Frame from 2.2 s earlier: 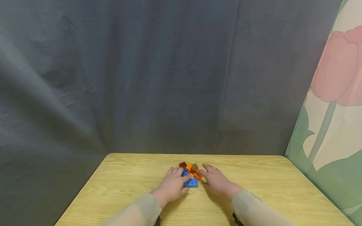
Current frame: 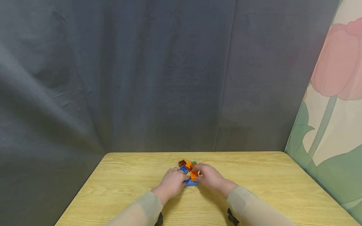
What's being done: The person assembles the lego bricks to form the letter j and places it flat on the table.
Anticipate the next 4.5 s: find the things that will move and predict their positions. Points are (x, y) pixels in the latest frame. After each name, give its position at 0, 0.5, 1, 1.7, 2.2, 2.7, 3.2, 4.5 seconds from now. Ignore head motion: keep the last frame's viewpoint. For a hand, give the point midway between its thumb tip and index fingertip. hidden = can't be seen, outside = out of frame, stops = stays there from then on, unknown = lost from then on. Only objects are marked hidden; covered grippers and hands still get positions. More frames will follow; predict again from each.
small blue lego brick: (184, 169) (184, 169) (184, 169) (185, 170) (185, 170) (184, 168) (185, 169) (182, 178)
left hand: (192, 182) (192, 183) (192, 183) (191, 175) (190, 172) (190, 169) (192, 171) (189, 181)

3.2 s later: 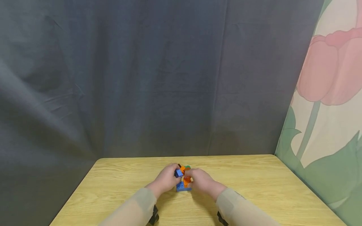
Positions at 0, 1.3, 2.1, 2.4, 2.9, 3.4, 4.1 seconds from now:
small blue lego brick: (179, 173) (175, 182) stops
left hand: (185, 175) (183, 185) stops

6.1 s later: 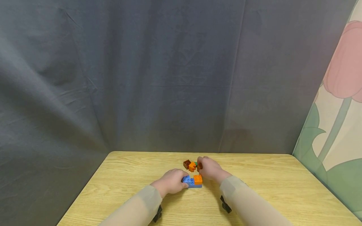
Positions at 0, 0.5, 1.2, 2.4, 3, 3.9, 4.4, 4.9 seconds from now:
brown lego brick: (200, 166) (201, 165) (200, 163) (200, 168) (198, 172) (198, 176) stops
right hand: (203, 169) (203, 166) (202, 165) (200, 171) (199, 173) (199, 176) stops

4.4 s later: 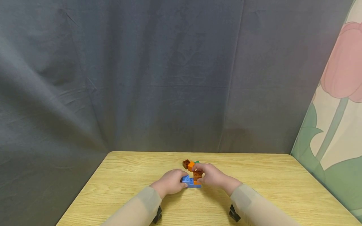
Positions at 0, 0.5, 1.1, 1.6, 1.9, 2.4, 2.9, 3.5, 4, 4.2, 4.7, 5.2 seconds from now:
right hand: (198, 177) (198, 177) (198, 177) (198, 177) (198, 177) (198, 178) (198, 178) (198, 179) (200, 169) (201, 168) (196, 166) (196, 166)

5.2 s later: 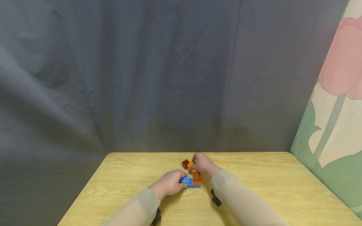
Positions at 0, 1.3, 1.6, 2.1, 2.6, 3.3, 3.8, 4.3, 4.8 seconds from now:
orange lego brick: (191, 165) (195, 157) (196, 157) (194, 167) (196, 169) (196, 173) stops
right hand: (194, 166) (197, 158) (199, 159) (195, 169) (196, 170) (196, 174) stops

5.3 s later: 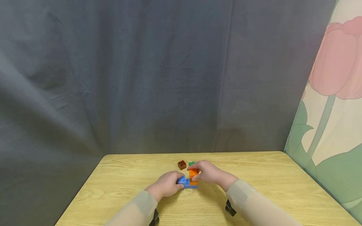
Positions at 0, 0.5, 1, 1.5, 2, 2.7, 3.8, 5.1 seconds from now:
brown lego brick: (182, 165) (182, 165) (182, 165) (182, 165) (182, 165) (184, 164) (190, 162) (193, 168)
left hand: (189, 182) (189, 182) (189, 182) (190, 184) (183, 167) (188, 167) (197, 164) (197, 168)

